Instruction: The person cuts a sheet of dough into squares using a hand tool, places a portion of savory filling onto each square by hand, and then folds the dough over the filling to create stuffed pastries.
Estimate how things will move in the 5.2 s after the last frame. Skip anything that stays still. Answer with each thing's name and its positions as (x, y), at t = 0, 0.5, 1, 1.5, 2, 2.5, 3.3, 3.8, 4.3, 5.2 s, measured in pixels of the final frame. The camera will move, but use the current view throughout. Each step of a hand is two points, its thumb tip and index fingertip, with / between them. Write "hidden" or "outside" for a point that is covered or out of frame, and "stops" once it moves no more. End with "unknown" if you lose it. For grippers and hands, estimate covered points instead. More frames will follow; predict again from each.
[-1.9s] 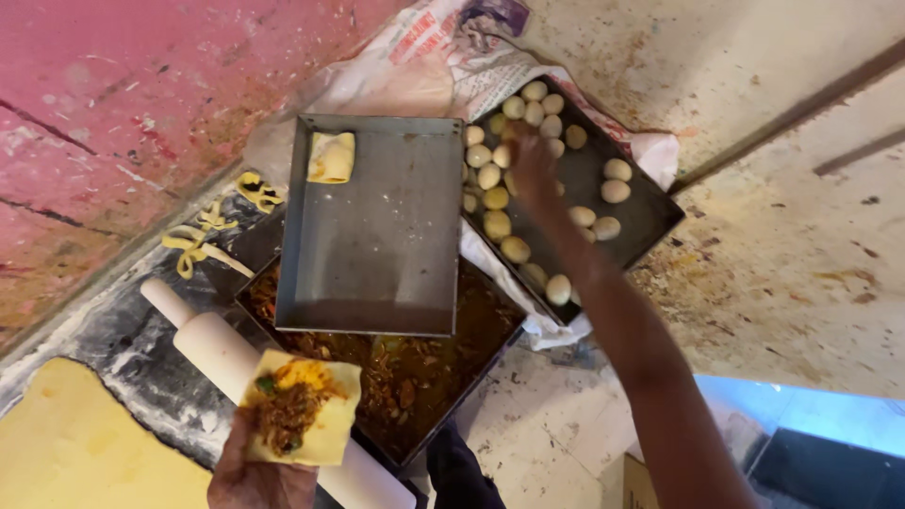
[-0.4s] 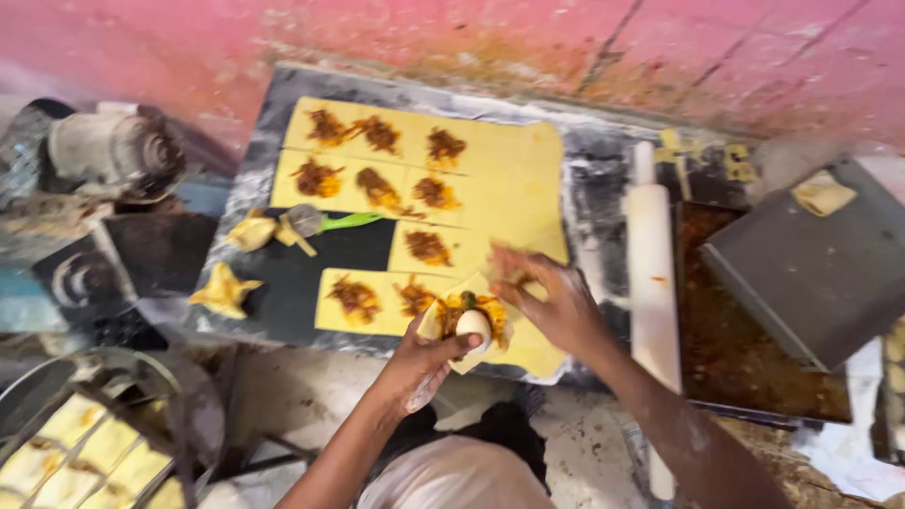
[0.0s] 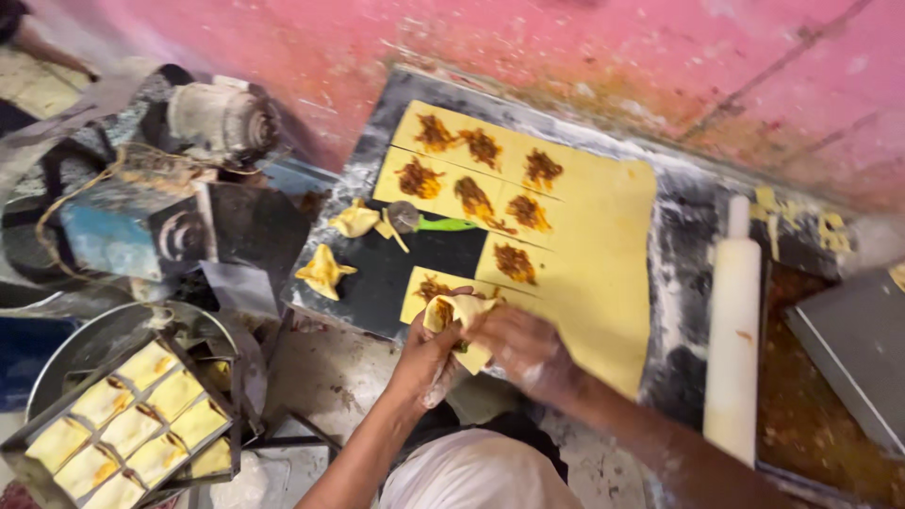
filled dough square pastry: (455, 315) (400, 296) (411, 274) (401, 297) (332, 328) (364, 312) (477, 311) (526, 307) (483, 282) (431, 242)
left hand: (467, 326)/(471, 297) (424, 314)/(430, 277) (433, 295)/(437, 265) (432, 306)/(440, 280) (381, 299)/(388, 279) (394, 324)/(406, 280) (467, 312)/(465, 289) (494, 317)/(474, 302) (484, 296)/(455, 266) (441, 261)/(443, 229)
right hand: (481, 340)/(469, 320) (442, 316)/(436, 278) (447, 287)/(440, 282) (436, 267)/(441, 250) (412, 333)/(380, 302) (416, 313)/(432, 290) (495, 325)/(492, 311) (528, 337)/(521, 315) (495, 310)/(493, 284) (462, 269)/(459, 239)

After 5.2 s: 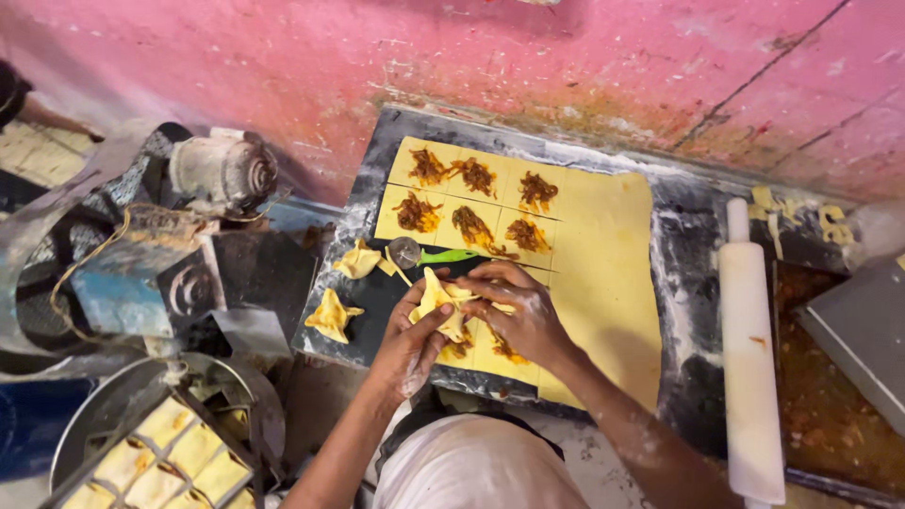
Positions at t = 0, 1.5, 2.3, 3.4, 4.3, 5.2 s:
filled dough square pastry: (441, 304) (387, 127) (408, 118) stops
filled dough square pastry: (455, 322) (455, 322) (466, 330) (522, 301) outside outside
left hand: (450, 308)/(449, 273) (385, 131)/(366, 126) (444, 327)/(443, 320) (488, 298)/(509, 297) (801, 397)/(821, 410) (807, 393)/(798, 386)
right hand: (471, 312)/(466, 283) (521, 301)/(530, 285) (478, 324)/(482, 316) (534, 313)/(535, 308) outside outside

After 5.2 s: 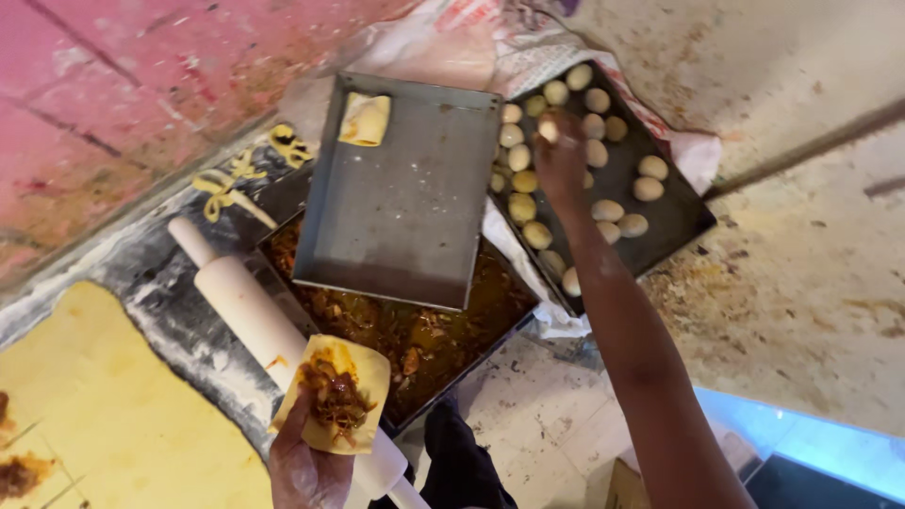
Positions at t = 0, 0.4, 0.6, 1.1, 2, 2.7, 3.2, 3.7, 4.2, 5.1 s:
filled dough square pastry: (335, 394) (320, 402) (292, 432) (290, 434) outside outside outside outside outside outside
left hand: (299, 392)/(317, 366) (283, 405)/(303, 378) (254, 441)/(275, 410) (236, 454)/(276, 408) outside outside outside outside outside outside
right hand: (529, 138)/(540, 118) (545, 145)/(558, 128) (614, 73)/(629, 57) unknown

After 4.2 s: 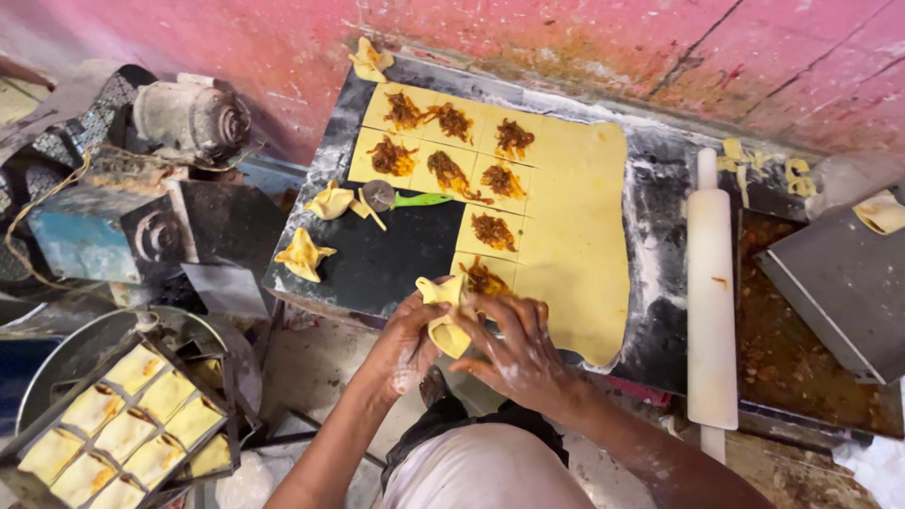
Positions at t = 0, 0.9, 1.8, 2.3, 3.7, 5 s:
filled dough square pastry: (447, 311) (467, 288) (434, 251) (417, 240) (390, 264) (390, 264)
filled dough square pastry: (485, 279) (485, 279) (485, 279) (485, 279) (501, 293) (417, 302)
left hand: (449, 307)/(462, 280) (483, 284)/(486, 260) (447, 259)/(436, 236) (406, 231)/(392, 202) (482, 290)/(476, 289) (405, 292)/(425, 299)
right hand: (463, 363)/(460, 321) (492, 309)/(500, 289) (487, 283)/(488, 238) (443, 235)/(437, 209) (582, 311)/(585, 306) (420, 220)/(416, 210)

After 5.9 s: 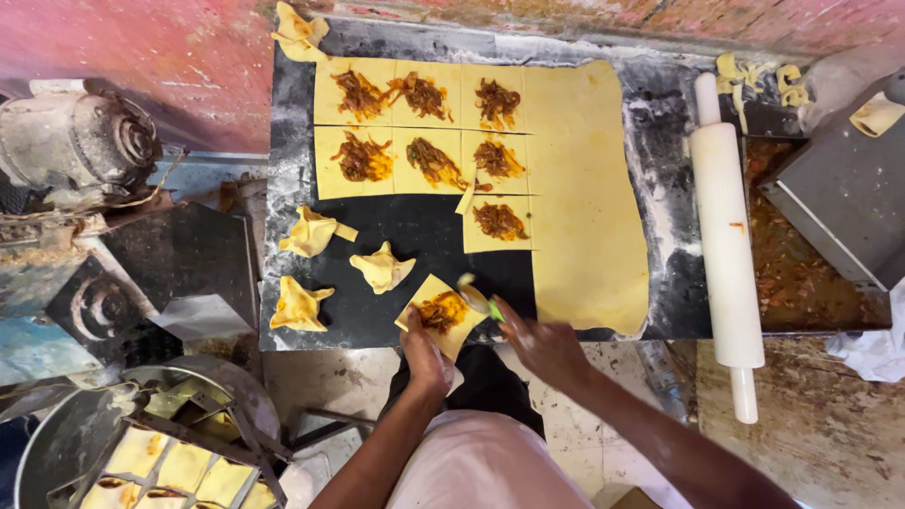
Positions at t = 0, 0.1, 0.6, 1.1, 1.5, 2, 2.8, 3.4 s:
filled dough square pastry: (441, 314) (438, 312) (435, 309) (435, 315) (433, 311) (564, 278) (817, 285) (760, 302)
green-handled wheel cutter: (486, 304) (506, 328) (497, 298) (489, 332) (496, 306) hidden hidden (640, 306)
curved dough strip: hidden (498, 293) (520, 288) stops
left hand: (409, 306)/(427, 297) (409, 308)/(426, 299) (400, 316)/(419, 297) (415, 317)/(415, 309) (402, 313)/(419, 294) (530, 263)/(551, 247) (788, 264)/(762, 245) (747, 287)/(733, 277)
right hand: (502, 332)/(500, 298) (520, 353)/(519, 319) (504, 325)/(511, 293) (496, 350)/(503, 317) (497, 329)/(502, 300) (601, 268)/(591, 284) outside (864, 317)/(881, 298)

